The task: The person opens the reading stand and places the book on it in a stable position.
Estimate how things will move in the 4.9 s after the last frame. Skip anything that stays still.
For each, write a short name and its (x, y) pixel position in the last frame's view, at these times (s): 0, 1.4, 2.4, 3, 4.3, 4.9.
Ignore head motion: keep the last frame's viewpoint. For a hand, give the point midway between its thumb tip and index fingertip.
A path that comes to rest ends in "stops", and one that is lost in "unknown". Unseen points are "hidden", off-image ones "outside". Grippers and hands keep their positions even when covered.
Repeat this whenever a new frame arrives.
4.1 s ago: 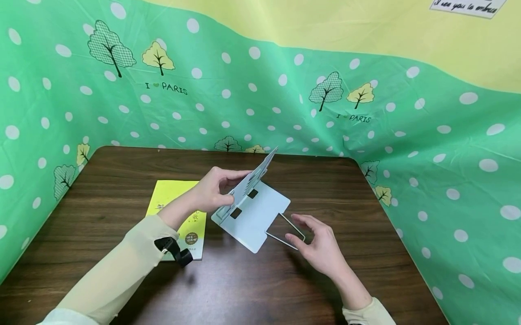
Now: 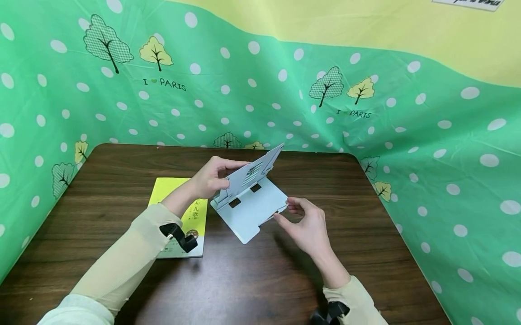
left hand: (247, 174) (250, 177) (266, 199) (273, 211) (277, 217) (273, 214)
right hand: (289, 209) (269, 207) (269, 207) (272, 210) (276, 213) (276, 216)

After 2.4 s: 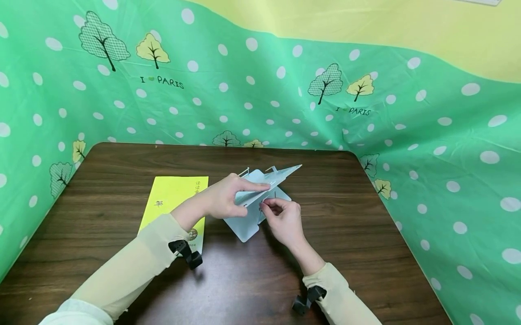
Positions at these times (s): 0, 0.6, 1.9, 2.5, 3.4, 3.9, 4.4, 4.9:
left hand: (265, 198) (272, 209) (276, 216) (272, 212) (266, 181) (253, 175) (262, 174) (281, 168)
right hand: (268, 205) (271, 208) (275, 211) (275, 214) (261, 226) (254, 227) (256, 224) (259, 226)

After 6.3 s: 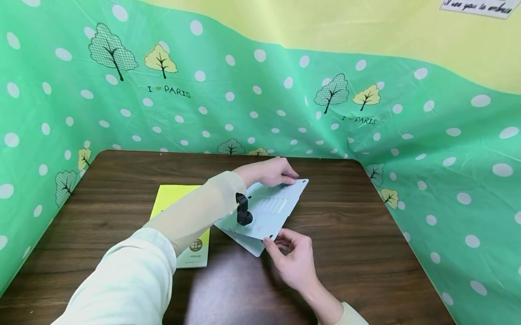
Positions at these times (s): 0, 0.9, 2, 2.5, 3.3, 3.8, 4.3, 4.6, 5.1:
light blue reading stand: (263, 209) (263, 211) (268, 216) (270, 216) (271, 215) stops
left hand: (305, 181) (298, 182) (288, 182) (285, 181) (280, 181) (277, 181) (274, 181) stops
right hand: (271, 240) (283, 243) (302, 242) (305, 238) (312, 233) (315, 229) (318, 226) (319, 224) (321, 220)

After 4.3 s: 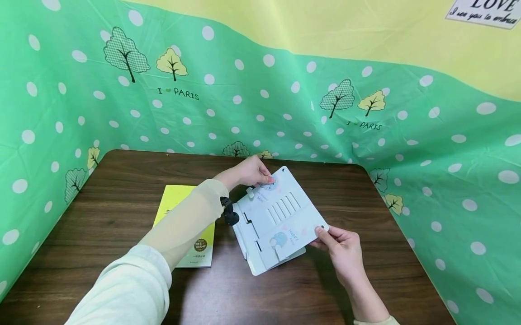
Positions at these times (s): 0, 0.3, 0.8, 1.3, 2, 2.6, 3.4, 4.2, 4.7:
left hand: (279, 183) (278, 184) (275, 184) (272, 186) (269, 187) (266, 188) (262, 190) (259, 192) (257, 193)
right hand: (323, 228) (324, 226) (326, 223) (327, 219) (328, 212) (327, 206) (326, 199) (324, 194) (321, 191)

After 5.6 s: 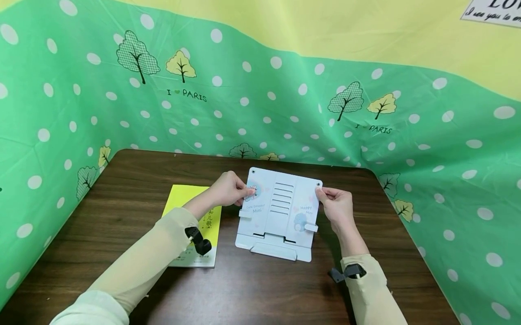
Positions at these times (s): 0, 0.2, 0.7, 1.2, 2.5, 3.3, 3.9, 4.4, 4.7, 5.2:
left hand: (260, 197) (259, 197) (259, 198) (258, 200) (257, 201) (248, 199) (220, 195) (201, 198) (190, 200) (174, 205)
right hand: (325, 190) (324, 189) (323, 188) (322, 187) (321, 186) (324, 190) (291, 199) (265, 210) (248, 219) (226, 233)

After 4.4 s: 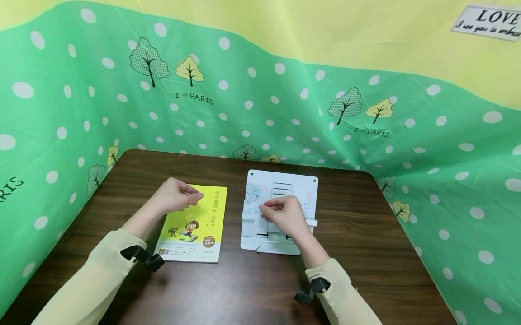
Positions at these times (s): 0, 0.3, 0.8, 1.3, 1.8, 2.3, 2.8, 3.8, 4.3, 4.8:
yellow children's book: (194, 222) (194, 222) (194, 222) (193, 222) (191, 225) (190, 224) (187, 227) (186, 221) (193, 212) (202, 198)
left hand: (207, 196) (196, 197) (180, 202) (174, 208) (173, 212) (173, 213) (173, 216) (171, 210) (174, 202) (180, 191)
right hand: (268, 208) (252, 216) (231, 229) (226, 229) (224, 230) (223, 229) (221, 232) (223, 226) (230, 215) (243, 201)

